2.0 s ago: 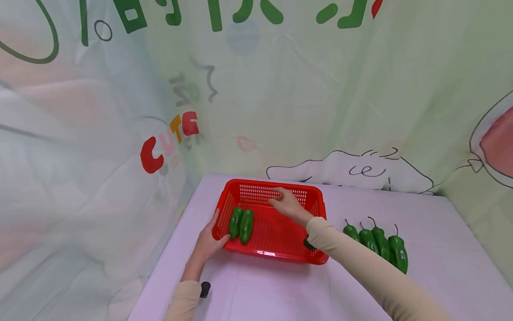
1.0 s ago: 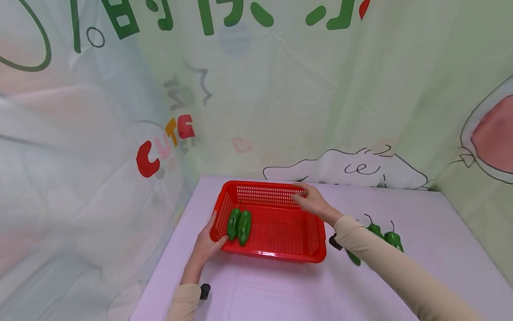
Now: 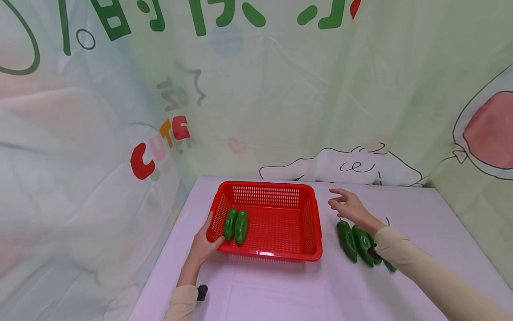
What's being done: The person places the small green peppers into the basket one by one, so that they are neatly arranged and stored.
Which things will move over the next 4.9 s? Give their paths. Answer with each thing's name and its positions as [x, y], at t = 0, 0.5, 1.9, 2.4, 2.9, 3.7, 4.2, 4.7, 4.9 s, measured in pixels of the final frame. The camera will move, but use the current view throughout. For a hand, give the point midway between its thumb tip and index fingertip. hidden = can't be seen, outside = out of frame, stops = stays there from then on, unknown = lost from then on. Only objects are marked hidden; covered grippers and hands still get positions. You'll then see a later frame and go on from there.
slender green pepper: [390, 265] [390, 265] [390, 265] [394, 252] [394, 248] [386, 246] [378, 238] [363, 237] [353, 233]
right hand: [340, 195] [358, 201] [396, 222] [400, 227] [398, 233] [397, 226] [392, 216] [380, 210] [372, 206]

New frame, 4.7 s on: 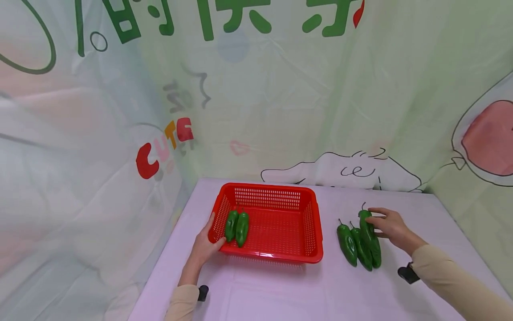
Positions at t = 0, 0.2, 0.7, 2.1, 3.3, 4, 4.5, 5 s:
slender green pepper: [367, 230] [358, 226] [333, 215] [283, 214] [260, 219] [257, 226] [253, 228] [253, 228]
right hand: [380, 213] [372, 209] [347, 199] [295, 199] [272, 205] [266, 212] [265, 214] [274, 205]

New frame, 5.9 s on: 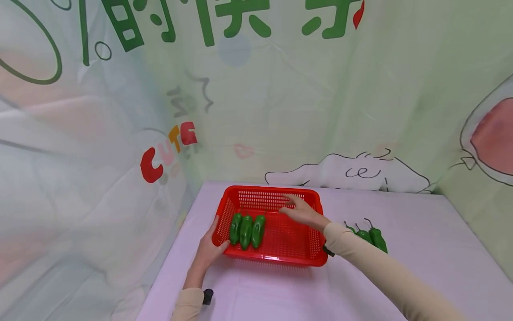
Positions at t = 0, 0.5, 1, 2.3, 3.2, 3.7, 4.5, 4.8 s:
long-stemmed green pepper: [378, 240] [378, 240] [378, 240] [382, 250] [390, 255] [389, 253] [368, 233] [353, 226]
right hand: [293, 202] [305, 204] [324, 200] [381, 224] [394, 234] [394, 233] [375, 214] [364, 207]

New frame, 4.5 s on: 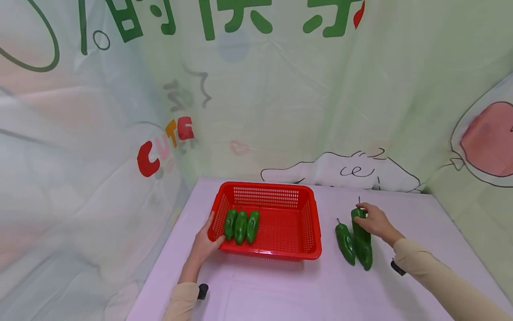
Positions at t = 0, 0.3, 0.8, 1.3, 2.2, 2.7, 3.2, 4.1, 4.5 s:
long-stemmed green pepper: [362, 229] [348, 222] [318, 212] [288, 209] [265, 214] [263, 220] [261, 226] [262, 231] [263, 230]
right hand: [368, 212] [357, 205] [328, 194] [300, 193] [278, 200] [274, 207] [271, 211] [272, 210] [276, 204]

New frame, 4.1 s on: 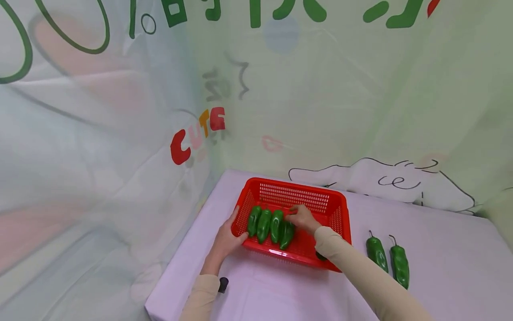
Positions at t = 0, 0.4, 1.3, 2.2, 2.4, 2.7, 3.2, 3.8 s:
plump green pepper: [400, 267] [400, 267] [400, 267] [400, 267] [400, 267] [400, 267] [400, 267] [417, 276]
right hand: [300, 213] [305, 207] [312, 199] [357, 207] [371, 210] [391, 215] [419, 232] [421, 251]

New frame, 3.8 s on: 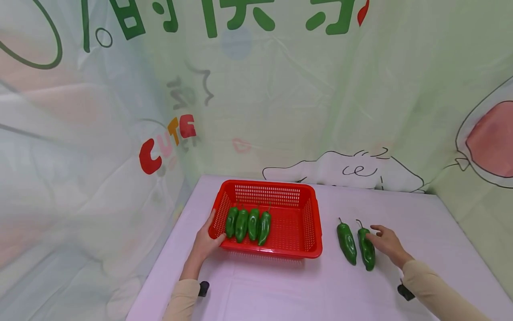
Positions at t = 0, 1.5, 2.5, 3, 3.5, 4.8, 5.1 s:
plump green pepper: [367, 249] [361, 234] [326, 211] [304, 206] [287, 209] [277, 226] [277, 228]
right hand: [380, 230] [372, 217] [338, 194] [317, 190] [300, 193] [289, 211] [288, 214]

